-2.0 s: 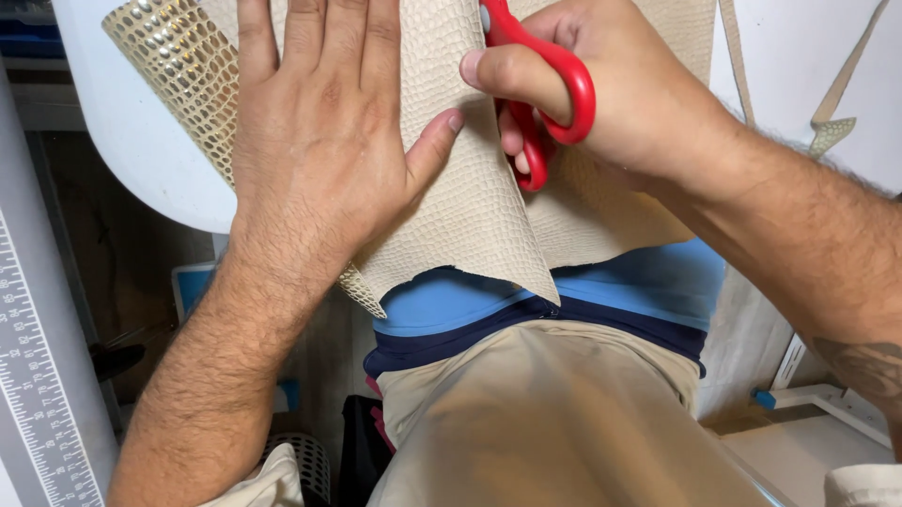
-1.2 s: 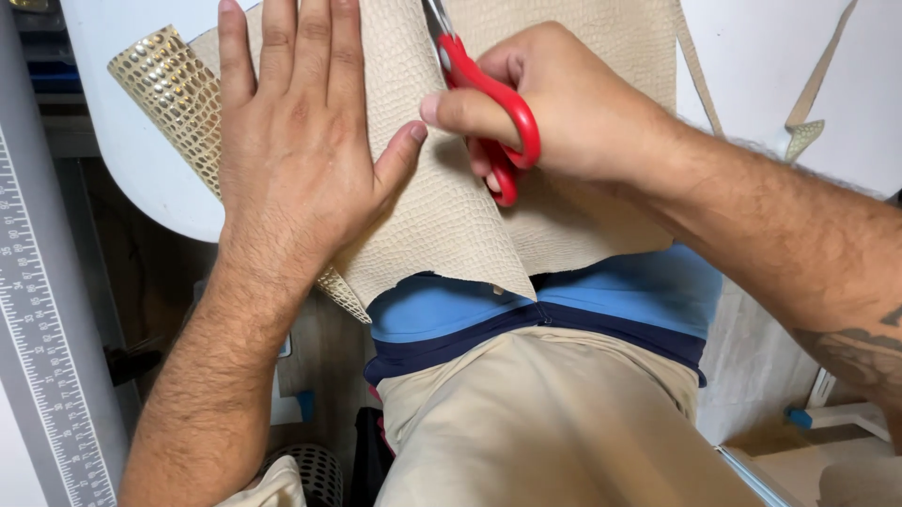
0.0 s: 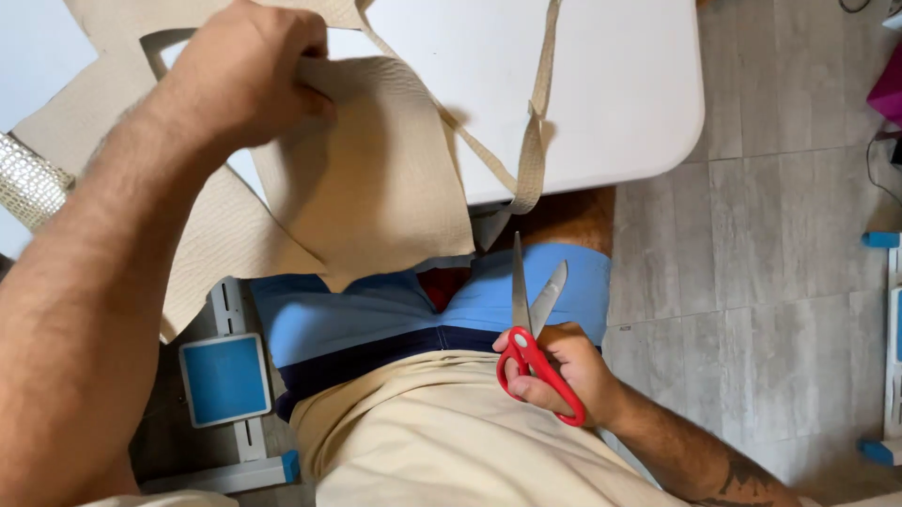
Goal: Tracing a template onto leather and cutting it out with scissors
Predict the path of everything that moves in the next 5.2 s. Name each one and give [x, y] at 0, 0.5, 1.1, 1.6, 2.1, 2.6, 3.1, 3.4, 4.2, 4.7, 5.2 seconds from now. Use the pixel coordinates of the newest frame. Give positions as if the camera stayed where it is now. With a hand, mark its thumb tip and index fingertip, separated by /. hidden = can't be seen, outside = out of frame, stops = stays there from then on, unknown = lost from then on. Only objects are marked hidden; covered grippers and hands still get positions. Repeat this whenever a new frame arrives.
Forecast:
red-handled scissors: [528, 346] [537, 327] [546, 329] [499, 317] [480, 301] [477, 300] [474, 301] [471, 297] [471, 279] [470, 272] [471, 270]
beige embossed leather panel: [369, 172] [329, 135] [361, 185] [360, 193] [362, 208] [360, 212] [358, 210] [356, 211] [349, 220] [356, 221] [364, 219]
left hand: [325, 122]/[309, 71] [242, 131]/[181, 90] [407, 228]/[427, 252] [447, 241]/[446, 260] [462, 249]/[458, 259] [460, 249]/[459, 262] [456, 249]/[455, 263] [443, 241]/[447, 256] [444, 254]/[448, 266] stops
right hand: [510, 382]/[501, 361] [517, 356]/[518, 358] [523, 349]/[523, 348] [480, 342]/[492, 340] [463, 328]/[478, 329] [461, 317]/[473, 323] [460, 313]/[471, 324] [458, 314]/[471, 324] [449, 293]/[463, 305] [445, 294]/[456, 296] [444, 287]/[458, 299]

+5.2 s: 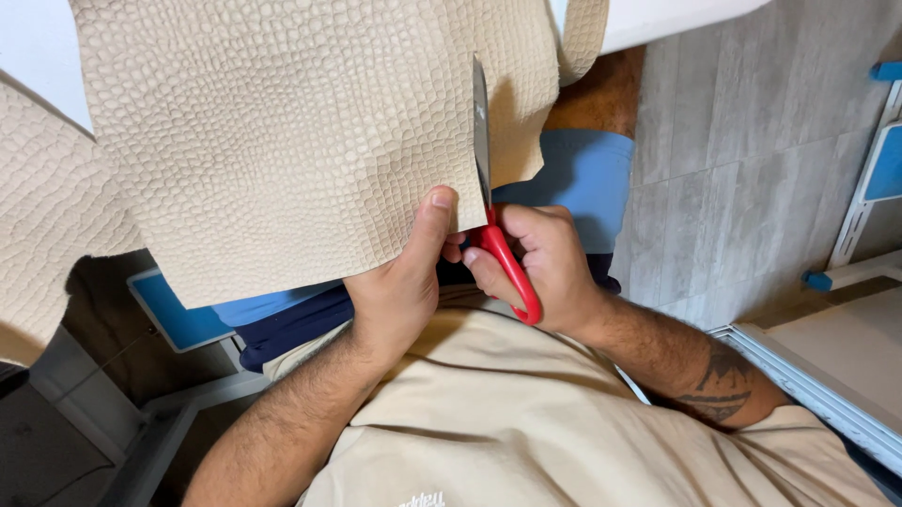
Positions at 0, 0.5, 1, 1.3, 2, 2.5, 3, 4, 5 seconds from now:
red-handled scissors: [490, 218] [494, 277] [541, 314] [543, 297] [498, 257] [484, 245] [484, 247] [463, 248] [432, 239]
beige embossed leather panel: [307, 130] [286, 110] [236, 66] [244, 83] [305, 104] [309, 113] [309, 120] [298, 131] [297, 136]
left hand: [444, 196]/[447, 208] [425, 169]/[428, 193] [325, 204]/[290, 221] [421, 202]/[394, 176] [393, 214]/[363, 192] [394, 213]/[365, 201] [396, 216]/[365, 214] [353, 206]/[325, 268] [355, 216]/[327, 273]
right hand: [454, 249]/[473, 261] [472, 317]/[484, 308] [530, 338]/[529, 325] [536, 324]/[533, 311] [491, 291]/[476, 258] [482, 283]/[464, 249] [483, 278]/[476, 257] [467, 298]/[464, 273] [437, 285]/[452, 273]

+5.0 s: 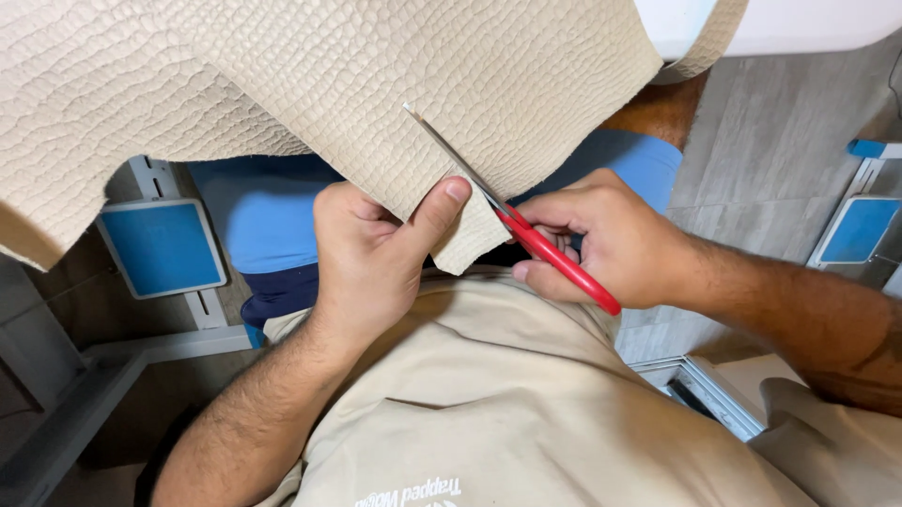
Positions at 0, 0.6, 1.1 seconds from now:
right hand: [512, 268]/[528, 258] [517, 253]/[506, 238] [513, 260]/[510, 245]

